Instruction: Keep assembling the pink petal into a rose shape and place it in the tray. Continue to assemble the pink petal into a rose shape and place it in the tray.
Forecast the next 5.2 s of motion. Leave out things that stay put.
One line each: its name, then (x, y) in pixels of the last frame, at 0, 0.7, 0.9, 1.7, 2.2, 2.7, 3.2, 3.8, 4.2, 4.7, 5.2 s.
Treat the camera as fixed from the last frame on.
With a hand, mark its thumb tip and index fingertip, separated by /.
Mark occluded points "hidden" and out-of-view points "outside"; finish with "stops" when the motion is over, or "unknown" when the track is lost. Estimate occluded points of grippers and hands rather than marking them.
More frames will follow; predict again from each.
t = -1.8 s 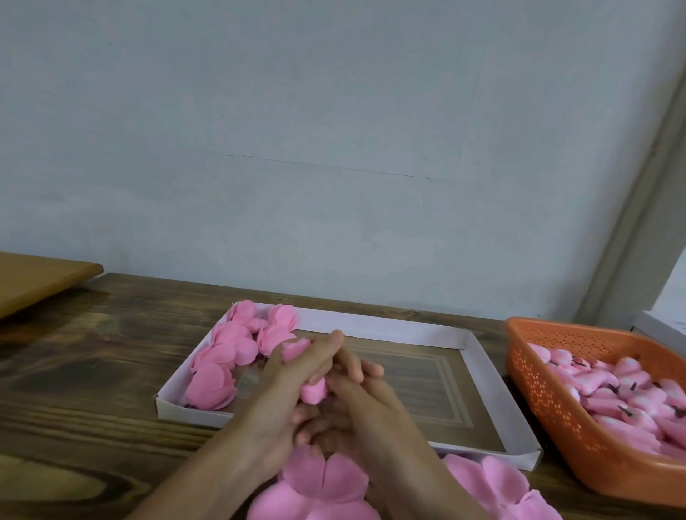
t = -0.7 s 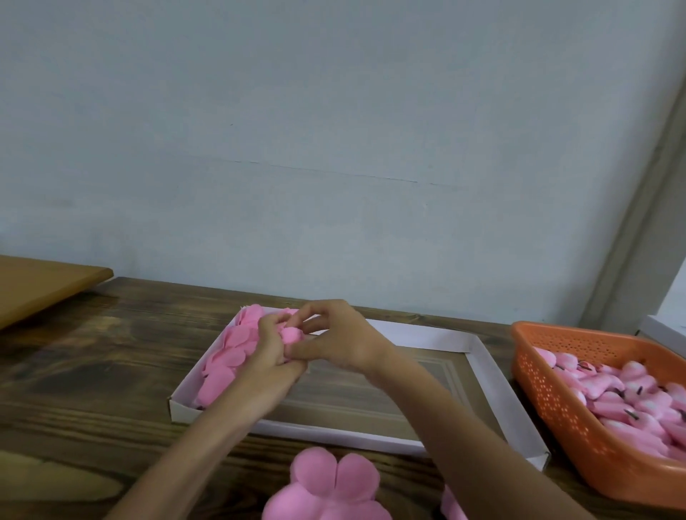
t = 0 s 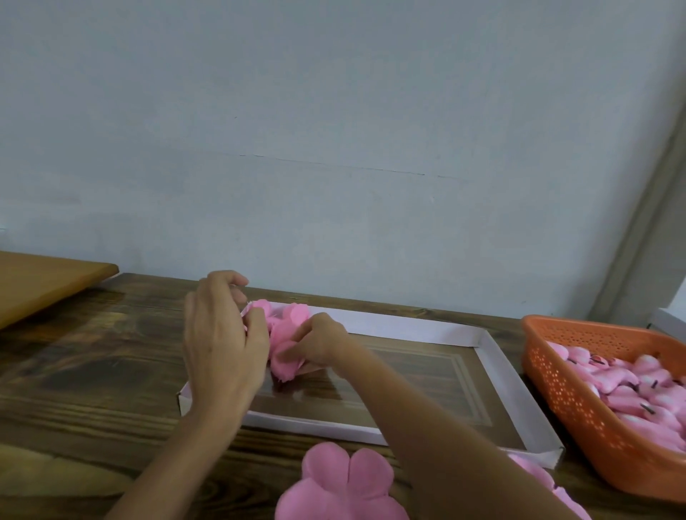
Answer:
pink foam rose: (285, 359) (296, 360) stops
pink teardrop bud core: hidden hidden hidden hidden (620, 312) (444, 380) (460, 368) (403, 371) (403, 369) (400, 368) (408, 368)
pink five-petal foam sheet: (344, 493) (344, 493) (344, 493) (352, 479) (382, 374) (382, 387) (388, 394) (369, 383) (371, 383) (377, 378) (386, 398)
left hand: (250, 312)/(245, 286) (348, 387)/(353, 376) (360, 468)/(368, 443) (355, 451)/(352, 441) (365, 364)/(357, 366) (366, 358)/(375, 366) (390, 380)/(387, 362) (371, 358)/(367, 359) (372, 357)/(372, 355) (379, 346)/(394, 353) (393, 369)/(406, 354)
right hand: (279, 361)/(290, 345) (585, 314)/(597, 318) (634, 418)/(618, 409) (640, 410)/(635, 407) (625, 283)/(609, 291) (397, 371)/(420, 391) (411, 354)/(433, 367) (388, 389)/(388, 361) (388, 388)/(390, 355) (384, 384)/(393, 361) (390, 386)/(410, 331)

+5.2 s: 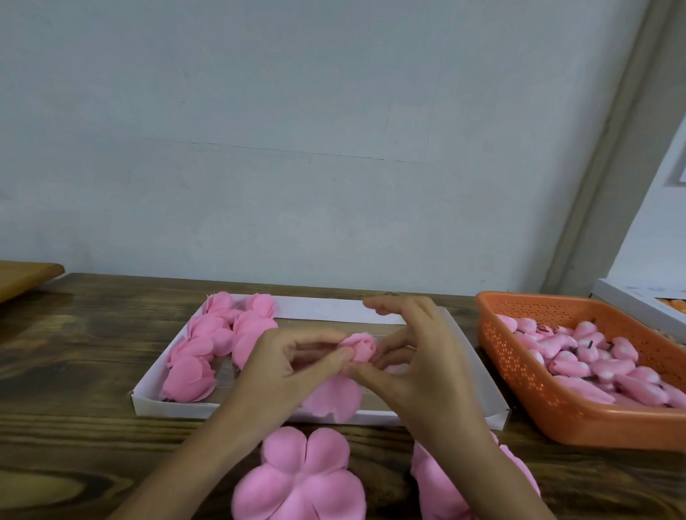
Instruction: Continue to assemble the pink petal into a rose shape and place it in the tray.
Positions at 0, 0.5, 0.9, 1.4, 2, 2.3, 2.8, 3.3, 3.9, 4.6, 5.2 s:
pink teardrop bud core: (361, 347) (373, 349) (379, 357) (377, 347) (381, 337) (371, 347) (365, 356) (386, 339) (377, 359) (398, 338) (402, 340)
pink five-petal foam sheet: (339, 377) (342, 369) (344, 376) (349, 370) (354, 357) (348, 367) (345, 375) (361, 358) (347, 370) (373, 356) (373, 355)
left hand: (346, 350)/(360, 334) (342, 355)/(336, 330) (355, 357)/(350, 335) (360, 371)/(343, 329) (337, 344)/(338, 334) (333, 337)/(334, 336) (346, 344)/(346, 341) (354, 355)/(340, 320) (342, 342)/(343, 342) (361, 357)/(344, 312) (370, 367)/(345, 336)
right hand: (345, 365)/(361, 311) (354, 354)/(367, 344) (358, 359)/(367, 352) (350, 358)/(360, 340) (363, 352)/(363, 337) (348, 363)/(353, 343) (343, 375)/(354, 351) (365, 349)/(373, 328) (350, 375)/(359, 349) (371, 346)/(382, 332) (375, 345)/(387, 338)

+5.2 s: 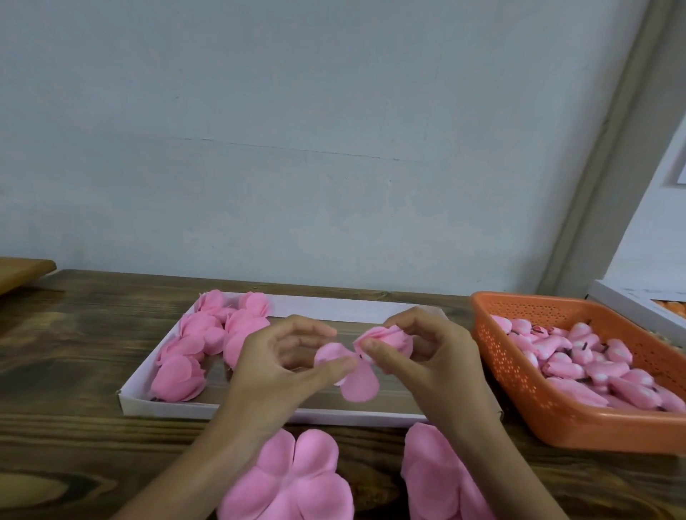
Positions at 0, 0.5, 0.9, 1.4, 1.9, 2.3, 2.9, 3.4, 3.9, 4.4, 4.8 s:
pink teardrop bud core: (392, 341) (375, 365) (379, 367) (378, 367) (385, 365) (348, 394) (321, 360) (291, 349) (281, 345) (272, 341) (284, 344)
pink five-petal foam sheet: (363, 356) (348, 370) (349, 374) (352, 374) (364, 375) (341, 400) (319, 368) (294, 359) (298, 385) (291, 366) (295, 360)
left hand: (360, 368)/(335, 336) (339, 350)/(331, 335) (330, 351)/(323, 332) (342, 356)/(332, 326) (312, 361)/(317, 326) (372, 443)/(382, 347) (343, 408)/(337, 379) (358, 363)/(318, 384) (310, 312)/(308, 358) (321, 320)/(314, 353) (326, 329)/(325, 348)
right hand: (365, 345)/(378, 339) (337, 374)/(351, 365) (346, 376)/(345, 361) (343, 375)/(346, 371) (357, 374)/(352, 362) (318, 408)/(314, 389) (320, 380)/(333, 349) (359, 332)/(357, 333) (286, 422)/(319, 376) (302, 394)/(331, 372) (305, 387)/(335, 366)

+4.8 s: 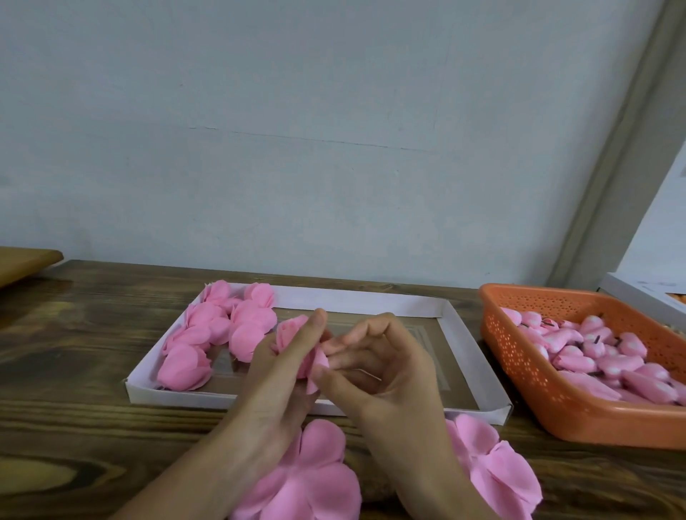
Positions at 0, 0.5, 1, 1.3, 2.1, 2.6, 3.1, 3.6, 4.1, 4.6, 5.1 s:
pink teardrop bud core: (290, 333) hidden hidden hidden (296, 339) (304, 335) (325, 362) (329, 365) (320, 368) (318, 371) hidden
pink five-petal foam sheet: (302, 350) (302, 358) (304, 367) (305, 364) (302, 344) (309, 340) (331, 365) (333, 368) (322, 371) (318, 372) (303, 366)
left hand: (334, 318)/(332, 338) (323, 310)/(335, 338) (302, 301)/(319, 328) (303, 303)/(319, 342) (342, 328)/(330, 357) (364, 383)/(345, 359) (367, 389)/(354, 388) (376, 391)/(367, 384) (366, 383)/(352, 392) (366, 372)/(336, 397) (320, 310)/(324, 344)
right hand: (312, 376)/(343, 355) (306, 383)/(337, 372) (304, 401)/(318, 388) (311, 392)/(321, 382) (334, 353)/(341, 350) (379, 350)/(372, 321) (377, 366)/(328, 343) (374, 363)/(331, 348) (371, 367)/(325, 354) (366, 366)/(321, 353) (296, 383)/(316, 360)

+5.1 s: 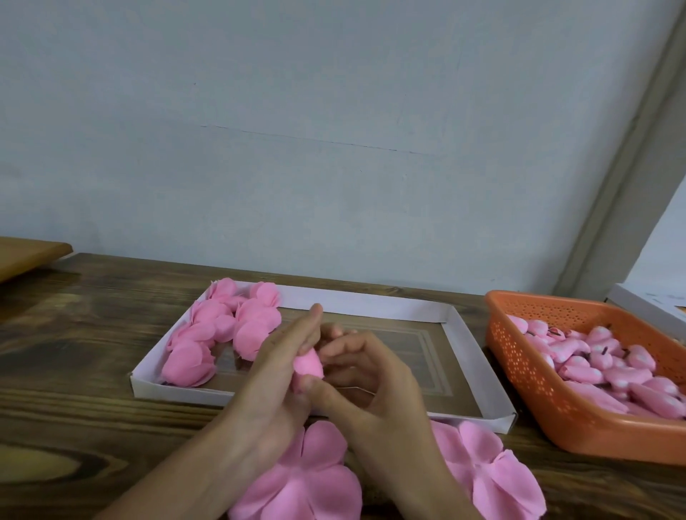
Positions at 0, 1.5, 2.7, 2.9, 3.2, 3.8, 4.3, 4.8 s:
pink teardrop bud core: hidden (312, 346) (288, 337) (292, 341) (289, 341) (307, 349) (321, 359) (340, 351)
pink five-petal foam sheet: (308, 367) (312, 351) (289, 339) (294, 347) (291, 343) (304, 352) (321, 361) (338, 354)
left hand: (327, 312)/(330, 345) (366, 362)/(341, 369) (352, 328)/(346, 353) (357, 334)/(335, 366) (356, 332)/(349, 361) (328, 386)/(341, 366) (338, 380)/(342, 376) (364, 396)/(352, 292)
right hand: (301, 384)/(321, 361) (328, 356)/(337, 343) (300, 377)/(294, 342) (310, 366)/(289, 367) (321, 364)/(316, 373) (357, 382)/(297, 346) (313, 370)/(316, 355) (337, 362)/(331, 344)

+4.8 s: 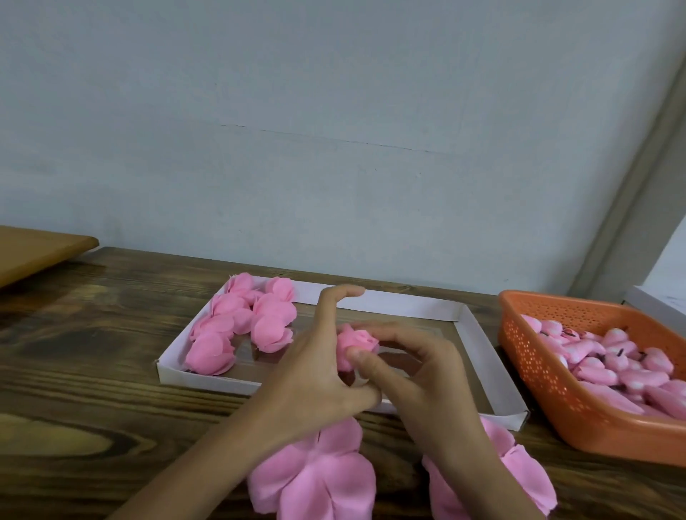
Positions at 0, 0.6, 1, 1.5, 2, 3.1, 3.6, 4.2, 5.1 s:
pink teardrop bud core: (357, 343) (378, 335) (371, 333) (373, 333) (377, 330) (385, 331) (386, 330) (388, 332) (383, 336)
pink five-petal foam sheet: (355, 346) (375, 337) (368, 335) (371, 335) (375, 332) (383, 333) (383, 332) (385, 334) (381, 338)
pink five-petal foam sheet: (315, 456) (315, 456) (315, 456) (316, 456) (332, 431) (361, 354) (368, 355) (373, 358) (364, 355)
left hand: (379, 387)/(369, 288) (330, 400)/(315, 374) (303, 426)/(302, 408) (312, 422)/(322, 415) (320, 388)/(312, 383) (340, 342)/(354, 343) (366, 332)/(375, 317) (366, 330)/(384, 315) (355, 319)/(367, 314)
right hand: (353, 354)/(348, 336) (387, 335)/(376, 332) (385, 334)/(373, 327) (385, 333)/(375, 325) (391, 331)/(379, 322) (389, 330)/(384, 324) (385, 332)/(384, 324) (387, 329)/(383, 329) (384, 332)/(381, 335)

